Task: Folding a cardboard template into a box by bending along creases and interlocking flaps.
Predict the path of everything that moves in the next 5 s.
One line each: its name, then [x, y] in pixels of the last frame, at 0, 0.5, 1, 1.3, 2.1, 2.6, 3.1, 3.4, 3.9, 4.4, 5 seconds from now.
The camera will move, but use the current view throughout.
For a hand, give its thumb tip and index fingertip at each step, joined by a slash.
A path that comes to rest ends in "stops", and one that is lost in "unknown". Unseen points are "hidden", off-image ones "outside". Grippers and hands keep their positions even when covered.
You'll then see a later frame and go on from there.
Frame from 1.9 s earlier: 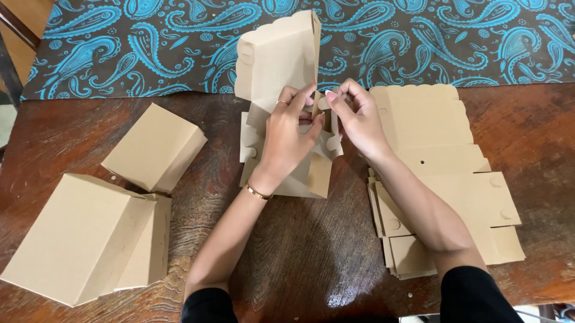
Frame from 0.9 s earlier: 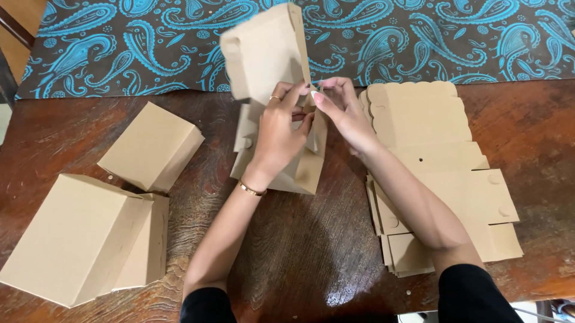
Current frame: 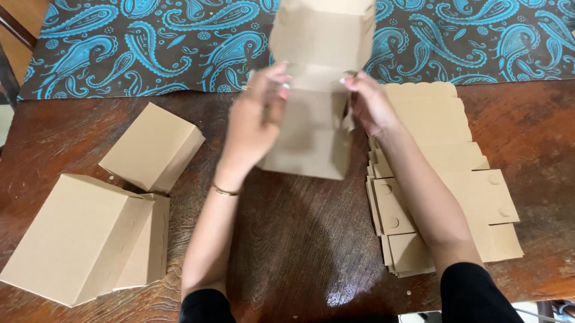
brown cardboard box with scalloped lid: [314, 94] [333, 92] [321, 83] [319, 90] [337, 109] [334, 108] [340, 106] [325, 114] [326, 111] [312, 112] [292, 101]
left hand: [282, 92]/[285, 59] [270, 79]/[266, 99] [271, 95]/[270, 91] [293, 103]/[284, 98] [318, 111]/[307, 105] [309, 96]/[310, 112] [317, 109]/[308, 119] [305, 101]/[301, 97] [304, 102]/[300, 103] [275, 109]/[264, 109] [341, 159]/[321, 172]
right hand: [345, 77]/[342, 72] [371, 83]/[377, 86] [365, 64]/[368, 62] [345, 73]/[332, 76] [326, 97]/[323, 104] [329, 94]/[322, 106] [317, 114]/[311, 106] [315, 113]/[309, 105] [309, 112]/[301, 107] [343, 105]/[358, 109] [332, 109]/[337, 120]

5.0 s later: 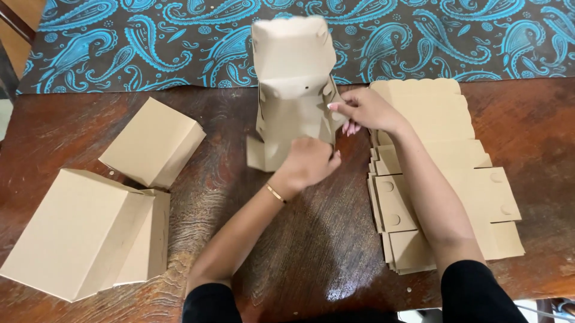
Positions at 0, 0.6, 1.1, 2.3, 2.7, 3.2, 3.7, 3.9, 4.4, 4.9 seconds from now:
brown cardboard box with scalloped lid: [294, 97] [266, 81] [271, 118] [274, 95] [275, 100] [307, 68] [298, 71] [303, 70] [285, 70] [330, 67]
left hand: [343, 155]/[323, 168] [322, 109]/[323, 123] [319, 111]/[320, 125] [317, 126]/[315, 117] [321, 130]/[315, 114] [278, 78]/[248, 60] [299, 86]/[257, 84] [296, 84]/[258, 83] [259, 78]/[264, 74] [299, 104]/[287, 98]
right hand: [334, 105]/[339, 116] [328, 101]/[332, 103] [327, 107]/[326, 106] [327, 111]/[325, 118] [320, 118]/[326, 118] [347, 98]/[342, 104] [315, 105]/[324, 104] [299, 124]/[309, 126] [292, 135]/[299, 142] [312, 118]/[316, 125]

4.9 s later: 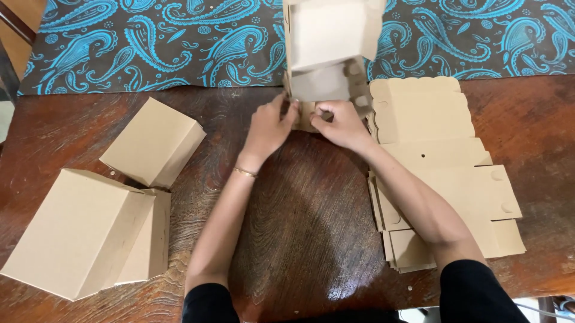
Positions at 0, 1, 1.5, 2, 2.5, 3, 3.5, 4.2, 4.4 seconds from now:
brown cardboard box with scalloped lid: [331, 67] [342, 64] [335, 63] [338, 63] [329, 64] [321, 72] [325, 89] [314, 101] [312, 99]
left hand: [300, 104]/[288, 98] [312, 112]/[305, 116] [310, 111]/[303, 115] [311, 111]/[304, 114] [314, 112]/[312, 118] [312, 117]/[306, 119] [306, 128]/[292, 134] [272, 85]/[272, 92] [279, 87]/[278, 95]
right hand: [312, 118]/[316, 125] [321, 107]/[323, 115] [320, 107]/[324, 114] [321, 104]/[322, 112] [324, 103]/[321, 103] [318, 118]/[315, 108] [314, 130]/[299, 119] [351, 71]/[349, 84] [349, 79]/[343, 86]

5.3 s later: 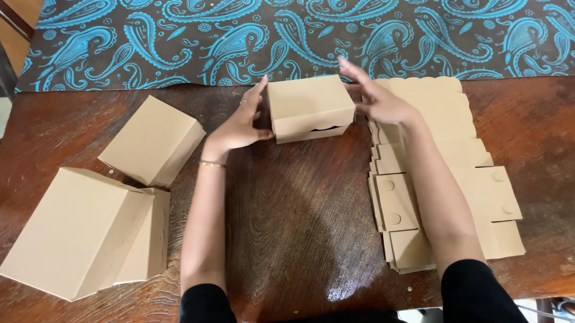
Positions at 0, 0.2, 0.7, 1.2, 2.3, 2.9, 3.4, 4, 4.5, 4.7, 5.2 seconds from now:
brown cardboard box with scalloped lid: [309, 108] [308, 108] [307, 108] [315, 95] [311, 90] [313, 90] [313, 95] [303, 101] [303, 103] [304, 102] [300, 96]
left hand: [273, 134]/[268, 75] [274, 144]/[261, 75] [281, 126]/[263, 78] [285, 106]/[271, 78] [296, 94]/[266, 67] [295, 96]/[270, 68] [302, 108]/[279, 81] [293, 114]/[266, 67] [293, 113]/[270, 74] [293, 113]/[270, 74] [275, 94]/[255, 70]
right hand: [353, 109]/[340, 63] [355, 126]/[338, 73] [345, 119]/[335, 75] [345, 86]/[339, 58] [329, 83]/[350, 60] [321, 87]/[344, 54] [334, 92]/[336, 65] [327, 119]/[330, 62] [329, 114]/[331, 70] [328, 114]/[331, 70] [325, 94]/[330, 65]

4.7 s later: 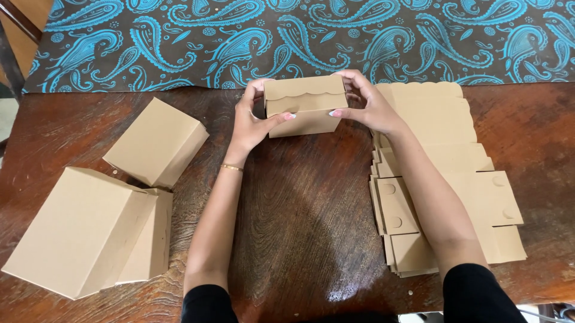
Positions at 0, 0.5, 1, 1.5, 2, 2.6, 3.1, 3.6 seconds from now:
brown cardboard box with scalloped lid: [305, 106] [302, 99] [300, 95] [305, 123] [290, 106] [163, 89] [131, 136] [135, 134]
left hand: [295, 116]/[273, 78] [277, 97]/[258, 74] [283, 107]/[263, 69] [268, 96]/[267, 86] [239, 94]/[252, 84] [300, 132]/[290, 107] [303, 124]/[292, 100] [299, 124]/[292, 99]
right hand: [330, 118]/[333, 74] [327, 98]/[332, 70] [325, 105]/[332, 65] [324, 91]/[323, 93] [318, 108]/[324, 78] [204, 85]/[213, 77] [155, 127]/[180, 110] [288, 131]/[286, 100]

